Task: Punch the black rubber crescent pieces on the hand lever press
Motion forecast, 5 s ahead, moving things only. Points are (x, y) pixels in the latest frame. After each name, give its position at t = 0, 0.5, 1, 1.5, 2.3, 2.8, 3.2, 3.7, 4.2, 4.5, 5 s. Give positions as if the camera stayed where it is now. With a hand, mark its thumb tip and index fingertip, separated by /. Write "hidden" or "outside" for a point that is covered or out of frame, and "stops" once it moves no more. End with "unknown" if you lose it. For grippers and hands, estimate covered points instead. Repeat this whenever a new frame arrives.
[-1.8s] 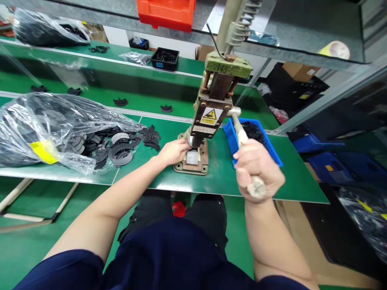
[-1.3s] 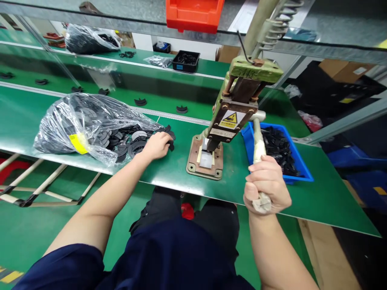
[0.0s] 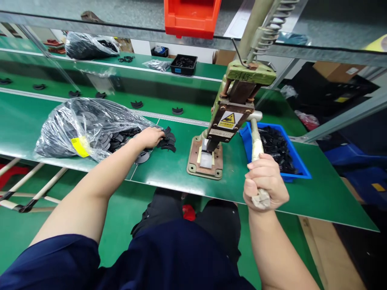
tape-wrapped press lever: (258, 151) (258, 152) (259, 154) (260, 155) (258, 153) (258, 153) (258, 153) (256, 152) (256, 152) (256, 152) (279, 149)
black rubber crescent piece: (161, 138) (184, 153) (197, 150) (202, 149) (206, 152) stops
black rubber crescent piece: hidden hidden hidden hidden (169, 142) (170, 141) (185, 154) (197, 150) stops
left hand: (162, 138)/(165, 137) (181, 154)/(184, 151) (202, 148)/(193, 151) (208, 151)/(201, 151) (169, 145)/(169, 140) (168, 141)/(169, 140) (184, 155)/(185, 154) (201, 149)/(197, 149) stops
right hand: (245, 178)/(250, 186) (245, 179)/(250, 186) (246, 180)/(250, 187) (246, 180)/(250, 187) (245, 178)/(249, 186) (246, 178)/(250, 186) (247, 179)/(250, 186) (247, 178)/(250, 185) (247, 179)/(251, 186) (248, 179)/(251, 186) (273, 167)/(288, 156)

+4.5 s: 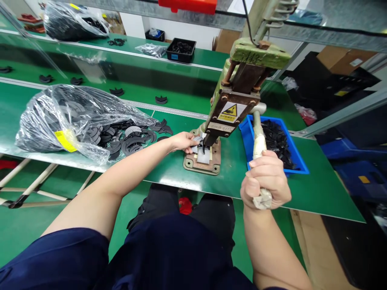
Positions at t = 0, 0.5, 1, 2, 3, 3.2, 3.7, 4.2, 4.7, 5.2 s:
tape-wrapped press lever: (260, 148) (289, 146) (360, 102) stops
small black plastic clip: (205, 146) (204, 147) (203, 169) (198, 175) (188, 158) (189, 134) (186, 99) hidden hidden hidden
black rubber crescent piece: (204, 146) (202, 145) (199, 169) (196, 169) (185, 155) (187, 132) (186, 103) hidden hidden hidden
black rubber crescent piece: (197, 144) (195, 145) (185, 168) (194, 173) (184, 157) (186, 135) (186, 104) hidden hidden hidden
left hand: (204, 144)/(195, 144) (201, 143)/(194, 146) (198, 163)/(187, 165) (198, 172)/(183, 178) (190, 149)/(184, 154) (188, 126)/(184, 128) (184, 123)/(183, 129) (181, 164)/(176, 170) (180, 165)/(176, 171) (182, 162)/(175, 169)
right hand: (249, 177)/(252, 184) (282, 167)/(301, 154) (197, 172)/(201, 165) (198, 180)/(197, 177) (217, 175)/(220, 166) (229, 174)/(231, 167) (229, 173)/(228, 169) (226, 176)/(227, 172) (276, 157)/(273, 151) (278, 150)/(273, 146)

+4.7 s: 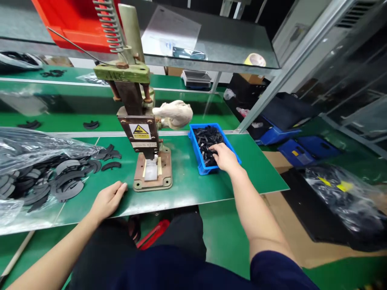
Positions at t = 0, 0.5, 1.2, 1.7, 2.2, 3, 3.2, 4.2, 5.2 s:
tape-wrapped press lever: (173, 114) (173, 114) (173, 114) (173, 114) (131, 126) (166, 154) stops
small black plastic clip: hidden (211, 148) (123, 204) (132, 166) (147, 160) stops
black rubber crescent piece: (111, 166) (111, 166) (111, 166) (111, 166) (111, 166) (111, 163) (111, 162) (123, 166) (122, 167)
left hand: (126, 187)/(124, 195) (127, 183)/(120, 193) (130, 211)/(130, 198) (131, 169)/(134, 168) (142, 164)/(150, 162) (123, 159)/(126, 156) (114, 164)/(109, 161) (127, 162)/(128, 164) (132, 155)/(128, 163)
right hand: (213, 154)/(209, 149) (211, 148)/(209, 146) (138, 206)/(128, 188) (159, 173)/(163, 159) (111, 122)/(128, 102) (159, 186)/(159, 182) (159, 184)/(164, 187) stops

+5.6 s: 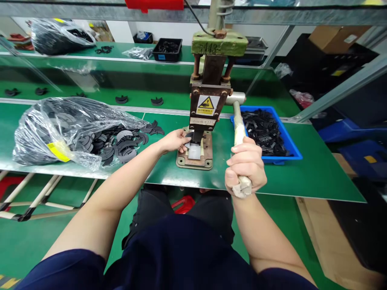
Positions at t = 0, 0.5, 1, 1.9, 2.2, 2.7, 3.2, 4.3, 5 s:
black rubber crescent piece: hidden hidden hidden hidden (156, 128) (159, 130) (163, 129) (185, 139) (186, 140)
left hand: (192, 138)/(187, 139) (196, 141)/(191, 143) (197, 143)/(192, 143) (159, 135)/(161, 129) (155, 134)/(158, 127) (158, 130)/(159, 125) (163, 132)/(162, 127) (192, 139)/(184, 139) (193, 141)/(181, 141)

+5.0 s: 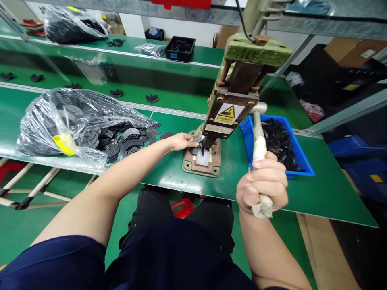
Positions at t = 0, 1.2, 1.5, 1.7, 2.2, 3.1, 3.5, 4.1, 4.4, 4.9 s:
tape-wrapped press lever: (260, 151) (259, 149) (303, 130) (362, 104) stops
small black plastic clip: (204, 147) (204, 147) (203, 148) (195, 153) (196, 190) (197, 196) (201, 206) (187, 146) (179, 102) (179, 102)
black rubber crescent piece: (203, 147) (203, 147) (201, 146) (190, 155) (187, 193) (194, 192) (198, 204) (183, 143) (178, 105) (178, 105)
black rubber crescent piece: (195, 144) (195, 144) (193, 146) (182, 154) (174, 190) (191, 193) (193, 210) (182, 146) (178, 106) (178, 106)
left hand: (202, 147)/(189, 145) (202, 148)/(196, 147) (201, 146)/(195, 148) (195, 150)/(186, 153) (195, 179)/(187, 180) (196, 181)/(183, 185) (200, 180)/(185, 186) (186, 137)/(179, 142) (181, 105)/(183, 109) (171, 137)/(170, 143)

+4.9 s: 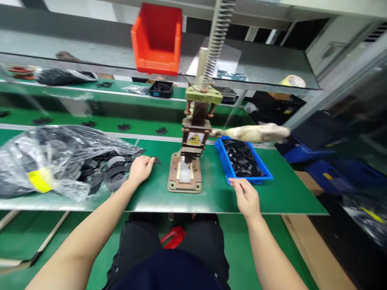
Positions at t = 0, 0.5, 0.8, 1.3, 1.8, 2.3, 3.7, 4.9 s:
tape-wrapped press lever: (251, 133) (251, 133) (251, 133) (251, 133) (251, 133) (246, 138) (218, 163) (219, 165)
small black plastic clip: hidden hidden (242, 162) (199, 199) (186, 207) (182, 167) stops
black rubber crescent piece: (155, 160) (155, 160) (155, 160) (155, 160) (155, 160) (155, 160) (155, 160) (176, 164)
left hand: (154, 160)/(153, 166) (152, 172)/(152, 177) (152, 172)/(152, 177) (173, 200)/(173, 190) (179, 204)/(183, 203) (177, 168)/(181, 167) (155, 161)/(153, 158) (181, 164)/(174, 165)
right hand: (236, 183)/(230, 180) (236, 165)/(239, 161) (237, 161)/(240, 157) (201, 202)/(203, 185) (191, 208)/(191, 190) (280, 135)/(247, 128) (211, 191)/(216, 196) (212, 191)/(216, 196)

